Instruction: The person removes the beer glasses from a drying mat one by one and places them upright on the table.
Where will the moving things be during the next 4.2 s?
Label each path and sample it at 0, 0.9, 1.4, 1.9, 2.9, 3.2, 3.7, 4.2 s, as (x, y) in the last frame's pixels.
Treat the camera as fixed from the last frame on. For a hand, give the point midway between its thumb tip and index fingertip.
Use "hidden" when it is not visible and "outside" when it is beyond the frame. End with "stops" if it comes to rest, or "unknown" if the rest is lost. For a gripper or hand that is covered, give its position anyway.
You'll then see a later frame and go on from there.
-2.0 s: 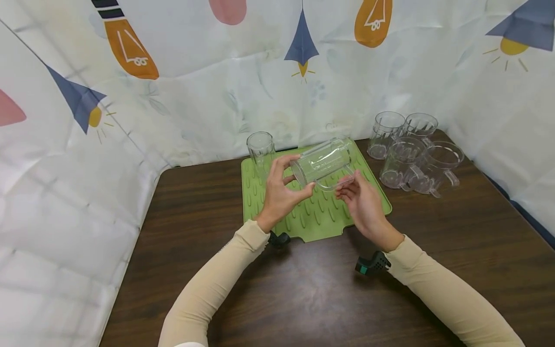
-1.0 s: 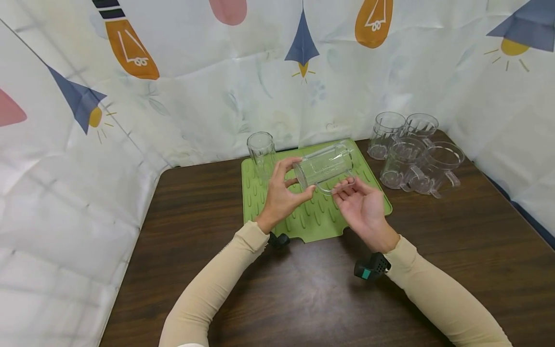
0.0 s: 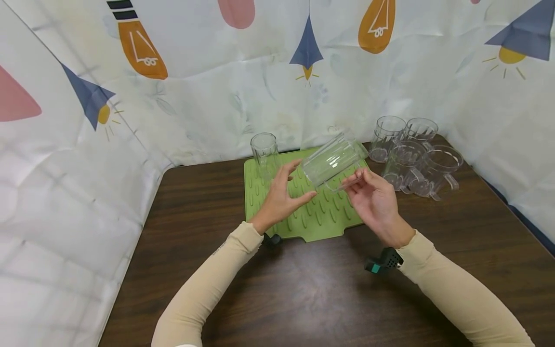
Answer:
clear beer glass with handle: (333, 160) (355, 156) (378, 161) (409, 164) (453, 189) (456, 196) (461, 206) (467, 209)
left hand: (300, 176) (273, 192) (264, 196) (258, 205) (255, 209) (256, 210) unknown
right hand: (357, 170) (380, 171) (404, 174) (433, 184) (481, 212) (484, 218) (492, 226) (499, 227)

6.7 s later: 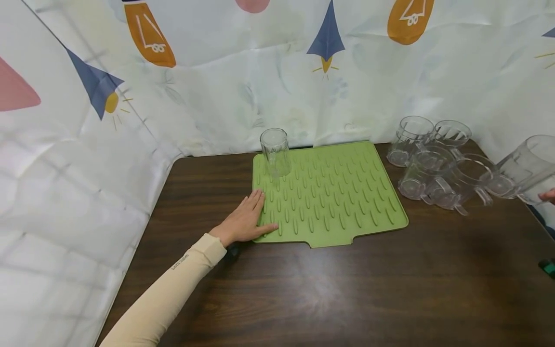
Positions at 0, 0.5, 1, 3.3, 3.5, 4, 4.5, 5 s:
clear beer glass with handle: hidden hidden (502, 150) (480, 145) stops

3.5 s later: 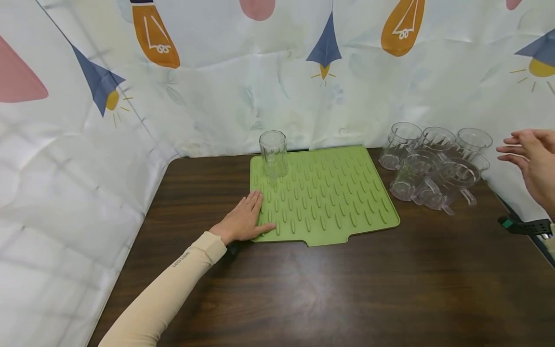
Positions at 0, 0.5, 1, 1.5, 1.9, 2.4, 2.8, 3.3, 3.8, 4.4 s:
right hand: (516, 132) (481, 125) (427, 130) (386, 137) (347, 147) (314, 154) (292, 157) (276, 159) (262, 161) (260, 164)

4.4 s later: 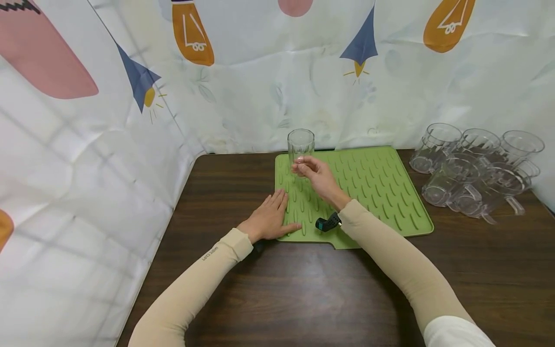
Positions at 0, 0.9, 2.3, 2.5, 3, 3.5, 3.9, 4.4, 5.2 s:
clear beer glass with handle: (301, 152) (310, 151) (329, 156) (333, 156) (343, 157) (352, 157) (354, 160) (354, 166) (351, 172)
right hand: (288, 163) (301, 158) (329, 168) (334, 170) (343, 173) (349, 176) (354, 182) (350, 190) (347, 198)

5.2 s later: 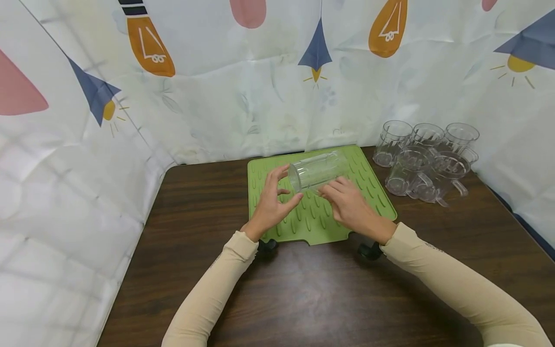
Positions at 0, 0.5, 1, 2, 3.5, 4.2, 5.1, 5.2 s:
right hand: (314, 196) (313, 198) (313, 200) (328, 178) (341, 173) (336, 175) stops

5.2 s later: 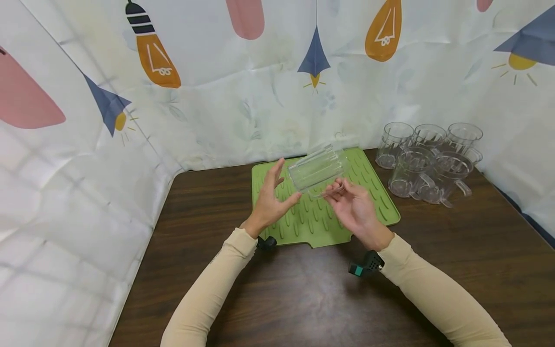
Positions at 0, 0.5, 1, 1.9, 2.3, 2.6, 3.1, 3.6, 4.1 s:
clear beer glass with handle: (317, 167) (335, 153) (377, 130) (472, 112) (516, 115) (530, 127) (522, 153) (502, 168) hidden
left hand: (283, 175) (278, 190) (269, 204) unknown
right hand: (336, 180) (353, 166) (394, 144) (494, 128) (534, 133) (549, 146) (541, 169) (519, 180) unknown

